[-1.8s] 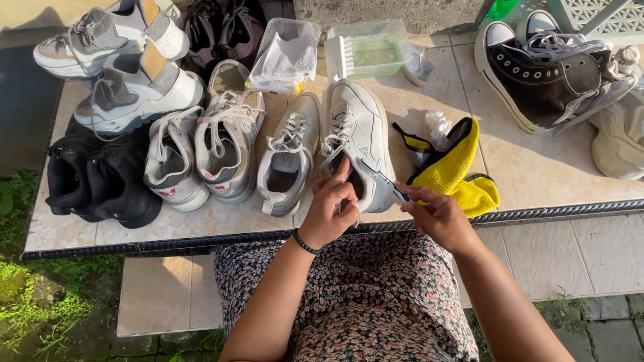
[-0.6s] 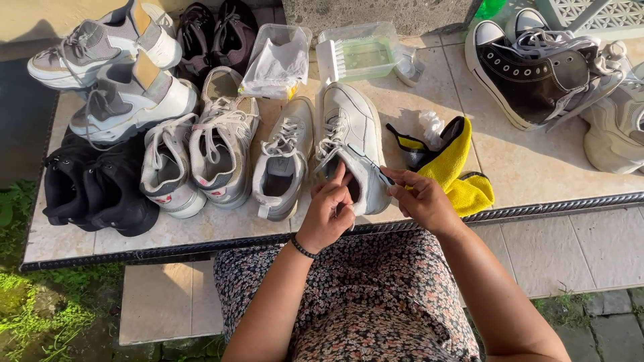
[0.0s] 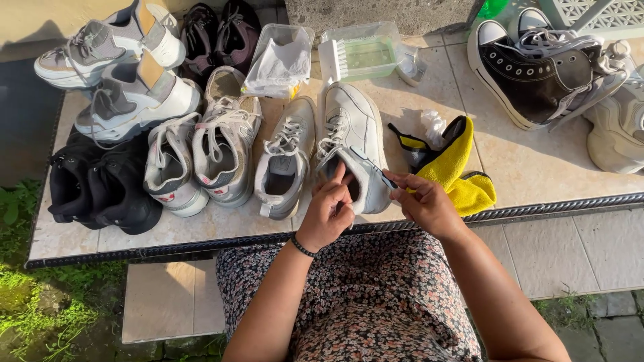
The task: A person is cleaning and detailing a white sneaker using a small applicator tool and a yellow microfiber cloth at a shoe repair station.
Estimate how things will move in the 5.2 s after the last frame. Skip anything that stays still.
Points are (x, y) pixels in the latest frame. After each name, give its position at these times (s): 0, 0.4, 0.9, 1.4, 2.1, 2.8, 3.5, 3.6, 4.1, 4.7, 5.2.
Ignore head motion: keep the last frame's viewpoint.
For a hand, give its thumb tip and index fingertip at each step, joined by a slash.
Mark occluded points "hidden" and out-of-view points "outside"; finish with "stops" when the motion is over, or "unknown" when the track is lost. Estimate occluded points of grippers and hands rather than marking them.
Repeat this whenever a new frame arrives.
black and white toothbrush: (380, 173) (387, 175) (412, 197) (387, 160) (391, 168) (391, 160) (387, 196) (386, 188) (391, 164) (378, 175) (373, 174)
left hand: (349, 209)/(345, 210) (351, 207)/(346, 210) (342, 203)/(336, 206) (340, 206)/(331, 212) (338, 204)/(332, 209) (342, 203)/(335, 208) (342, 203)/(336, 207) (342, 203)/(334, 208) (343, 204)/(338, 207) stops
right hand: (398, 195)/(389, 175) (406, 199)/(398, 179) (425, 228)/(421, 205) (399, 183)/(394, 164) (406, 191)/(400, 169) (406, 187)/(399, 166) (412, 222)/(401, 199) (407, 211)/(398, 189) (408, 197)/(400, 167) (396, 198)/(388, 177) (393, 199)/(386, 178)

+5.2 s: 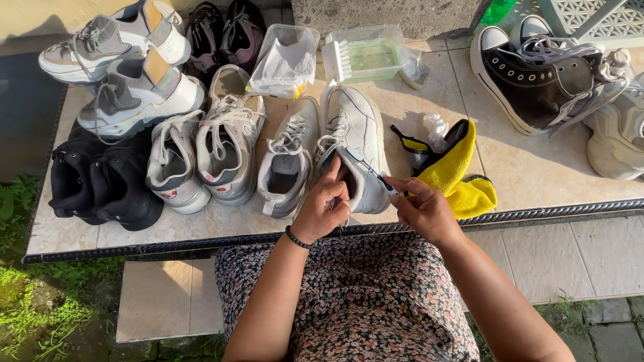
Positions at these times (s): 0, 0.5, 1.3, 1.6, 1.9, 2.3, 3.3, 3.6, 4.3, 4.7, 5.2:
black and white toothbrush: (376, 175) (381, 180) (389, 148) (388, 171) (391, 150) (395, 208) (393, 200) (395, 197) (385, 154) (393, 197) (391, 203)
left hand: (347, 205)/(344, 206) (353, 206)/(349, 206) (358, 218)/(352, 216) (357, 216)/(350, 214) (357, 217)/(351, 215) (350, 213)/(346, 211) (347, 209)/(343, 210) stops
right hand: (395, 200)/(389, 179) (402, 204)/(396, 184) (406, 174)/(401, 153) (411, 200)/(404, 180) (406, 177)/(402, 157) (414, 238)/(408, 217) (405, 225)/(403, 208) (406, 226)/(405, 209) (399, 177)/(396, 161) (406, 219)/(401, 206) (405, 232)/(402, 214)

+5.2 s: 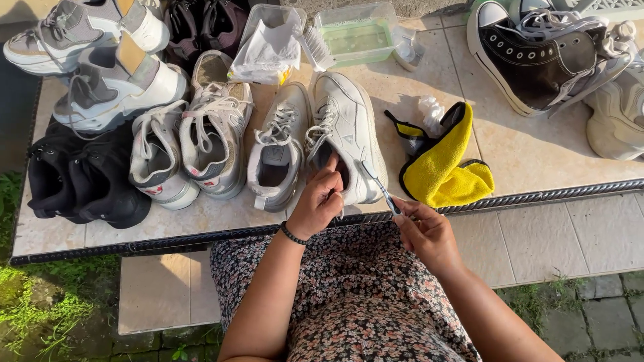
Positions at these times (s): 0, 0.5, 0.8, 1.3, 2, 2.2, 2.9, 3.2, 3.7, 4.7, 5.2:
white leather sneaker: (347, 135) (346, 135) (346, 136) (355, 135) (366, 136) (367, 136) (367, 135) (364, 133) (370, 145) (370, 146) (368, 150)
black and white toothbrush: (384, 191) (385, 180) (398, 207) (389, 205) (404, 194) (404, 193) (400, 188) (397, 211) (406, 223) (415, 215) (422, 198)
left hand: (339, 196)/(333, 197) (339, 197)/(336, 200) (339, 200)/(340, 195) (357, 196)/(353, 193) (360, 176)/(362, 187) (360, 182)/(363, 194) (352, 178)/(353, 193) (350, 175)/(353, 187) (361, 200)/(360, 203) (356, 188)/(355, 201) (354, 195)/(352, 207)
right hand: (400, 220)/(396, 202) (398, 211)/(396, 192) (407, 234)/(406, 216) (394, 228)/(395, 213) (406, 224)/(409, 203) (403, 222)/(410, 201) (398, 220)/(402, 199) (396, 235)/(399, 217) (408, 249)/(406, 236) (426, 241)/(421, 217) (432, 223)/(428, 199)

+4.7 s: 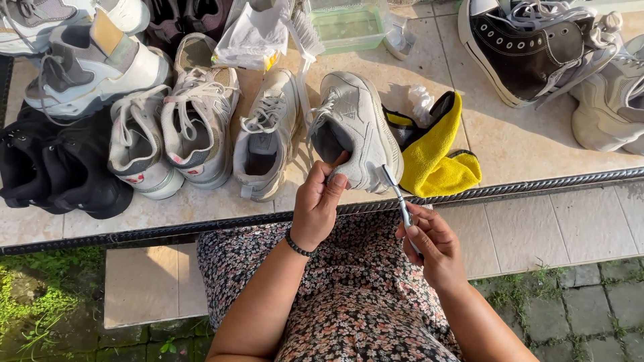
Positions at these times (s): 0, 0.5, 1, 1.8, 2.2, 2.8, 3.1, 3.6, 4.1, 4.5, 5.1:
white leather sneaker: (356, 132) (355, 136) (352, 139) (346, 136) stops
black and white toothbrush: (401, 203) (409, 186) (393, 191) (410, 154) (394, 51) (379, 48) (379, 49) (384, 61) stops
yellow microfiber cloth: (434, 150) (434, 150) (434, 150) (434, 150) (434, 150) (434, 150) (434, 150) (434, 150) (434, 150) (434, 150) (421, 157)
crumpled white tissue: (421, 101) (421, 101) (421, 101) (421, 101) (421, 101) (421, 101) (421, 101) (421, 101) (421, 101) (415, 104) (412, 84)
left hand: (342, 174)/(341, 187) (340, 181)/(338, 194) (337, 184)/(332, 195) (328, 181)/(323, 190) (327, 185)/(323, 195) (330, 187)/(326, 198) stops
right hand: (412, 229)/(407, 205) (418, 210)/(414, 186) (405, 214)/(400, 191) (418, 178)/(412, 158) (399, 83)/(401, 65) (385, 77)/(387, 63) (385, 77)/(387, 64) (395, 66)/(399, 49) (447, 120)/(477, 104) (418, 121)/(410, 91) (445, 111)/(474, 95)

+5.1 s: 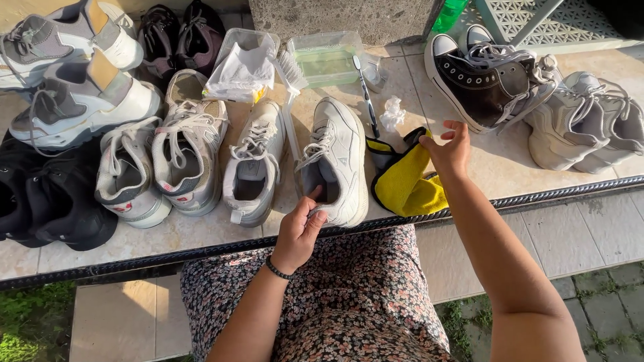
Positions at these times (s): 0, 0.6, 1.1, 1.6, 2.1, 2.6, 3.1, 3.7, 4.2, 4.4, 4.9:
yellow microfiber cloth: (406, 177) (418, 178) (400, 171) (376, 160) (372, 165) (351, 160) (354, 167) (353, 177) (356, 171) (355, 177) (361, 178)
left hand: (323, 212)/(319, 220) (324, 212)/(321, 223) (334, 200)/(333, 216) (335, 174)/(329, 171) (333, 166)/(327, 165) (332, 173)/(325, 171) (330, 177)/(326, 174) stops
right hand: (423, 138)/(448, 124) (455, 146)/(447, 135) (345, 146)/(348, 133) (339, 151)/(338, 133) (350, 144)/(337, 155) (330, 152)/(330, 133) (335, 163)/(322, 148) (363, 147)/(354, 137) (340, 140)/(333, 134) (354, 138)/(344, 133) (357, 138)/(345, 124)

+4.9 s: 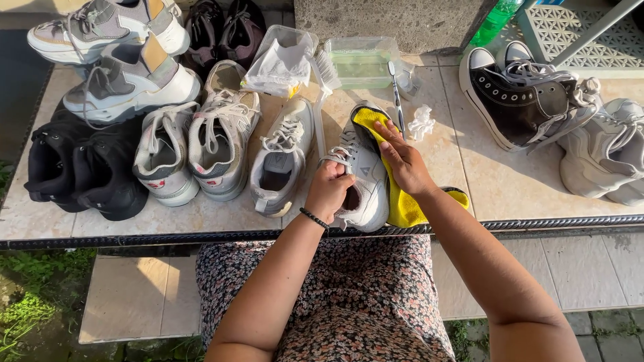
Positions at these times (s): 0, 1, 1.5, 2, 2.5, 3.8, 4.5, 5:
right hand: (383, 141)/(372, 127) (362, 163)/(353, 156) (364, 155)/(352, 147) (362, 151)/(353, 144) (366, 153)/(356, 145) (363, 163)/(351, 148) (360, 168)/(346, 157) (364, 171)/(350, 158)

